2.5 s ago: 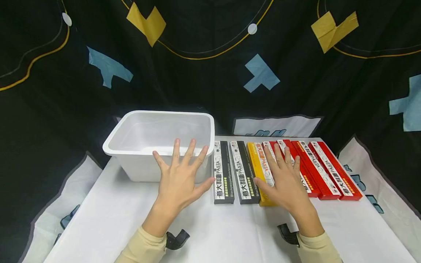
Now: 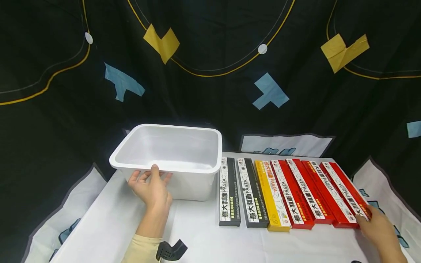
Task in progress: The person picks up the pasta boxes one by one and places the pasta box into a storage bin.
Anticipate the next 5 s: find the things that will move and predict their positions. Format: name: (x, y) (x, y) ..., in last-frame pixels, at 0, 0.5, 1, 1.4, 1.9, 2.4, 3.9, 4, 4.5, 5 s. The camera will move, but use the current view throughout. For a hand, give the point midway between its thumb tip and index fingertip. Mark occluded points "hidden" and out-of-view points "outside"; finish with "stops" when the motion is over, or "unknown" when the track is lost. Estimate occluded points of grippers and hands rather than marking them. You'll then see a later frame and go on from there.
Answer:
red pasta box: (347, 189) (349, 190) (342, 176) (334, 163) (293, 148) (253, 140) (185, 146) (184, 146) (179, 151) (176, 152)
right hand: (355, 211) (359, 219) unknown

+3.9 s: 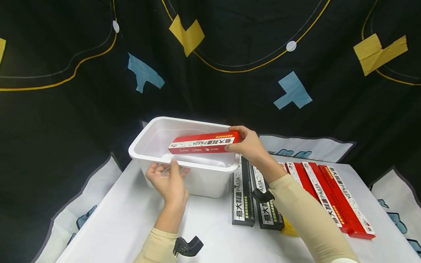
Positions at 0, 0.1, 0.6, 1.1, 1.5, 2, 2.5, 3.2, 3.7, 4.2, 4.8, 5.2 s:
red pasta box: (205, 142) (203, 143) (197, 147) (193, 147) (195, 158) stops
right hand: (222, 137) (219, 137) (209, 137) (208, 139) (209, 139) (217, 138) (249, 147) (282, 166) (313, 177) (342, 196) (346, 206) (347, 212)

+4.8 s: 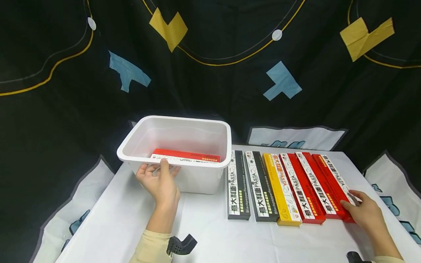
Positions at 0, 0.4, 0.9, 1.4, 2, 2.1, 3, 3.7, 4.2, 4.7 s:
red pasta box: (336, 184) (336, 185) (338, 185) (353, 187) (364, 186) (364, 183) (309, 153) (257, 141) (227, 142) (203, 150)
right hand: (340, 195) (341, 201) (342, 205) (360, 198) (376, 191) (376, 187) (340, 156) (288, 147) (255, 144) (226, 146)

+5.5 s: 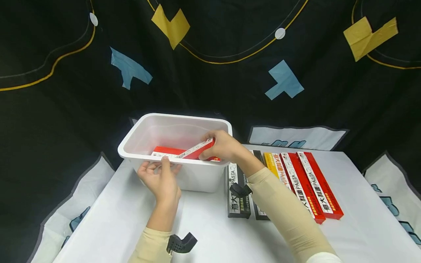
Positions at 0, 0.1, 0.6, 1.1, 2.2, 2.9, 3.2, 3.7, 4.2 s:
red pasta box: (319, 183) (319, 183) (319, 183) (319, 183) (320, 180) (321, 180) (327, 180) (338, 177) (325, 160)
right hand: (196, 148) (195, 148) (193, 149) (219, 143) (322, 199) (326, 200) (333, 198) (348, 194) (339, 176)

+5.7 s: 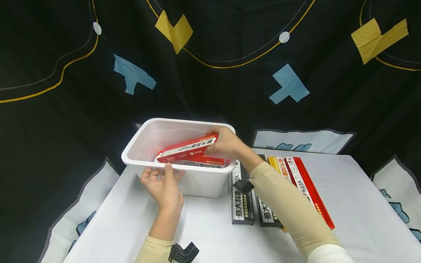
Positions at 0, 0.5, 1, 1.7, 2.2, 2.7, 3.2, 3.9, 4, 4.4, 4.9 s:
red pasta box: (187, 148) (186, 147) (190, 156) stops
red pasta box: (309, 190) (309, 190) (309, 190) (309, 190) (309, 190) (309, 190) (309, 190) (316, 195) (316, 194) (325, 192) (337, 193)
right hand: (201, 141) (201, 142) (203, 140) (249, 144) (294, 159) (315, 181) (317, 203) (310, 209) (312, 209) (326, 201) (340, 196)

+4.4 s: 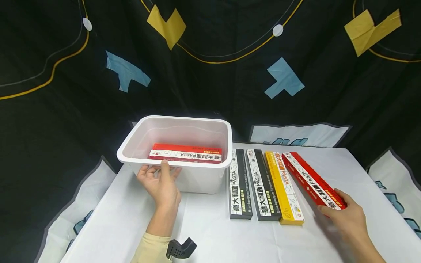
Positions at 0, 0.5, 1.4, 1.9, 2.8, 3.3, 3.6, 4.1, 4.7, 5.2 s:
red pasta box: (314, 180) (324, 179) (297, 152) (251, 142) (187, 152) (185, 155) (181, 154) hidden hidden hidden
right hand: (322, 195) (335, 189) (314, 161) (271, 151) (207, 149) (194, 151) (190, 151) (200, 140) (258, 139) (285, 173)

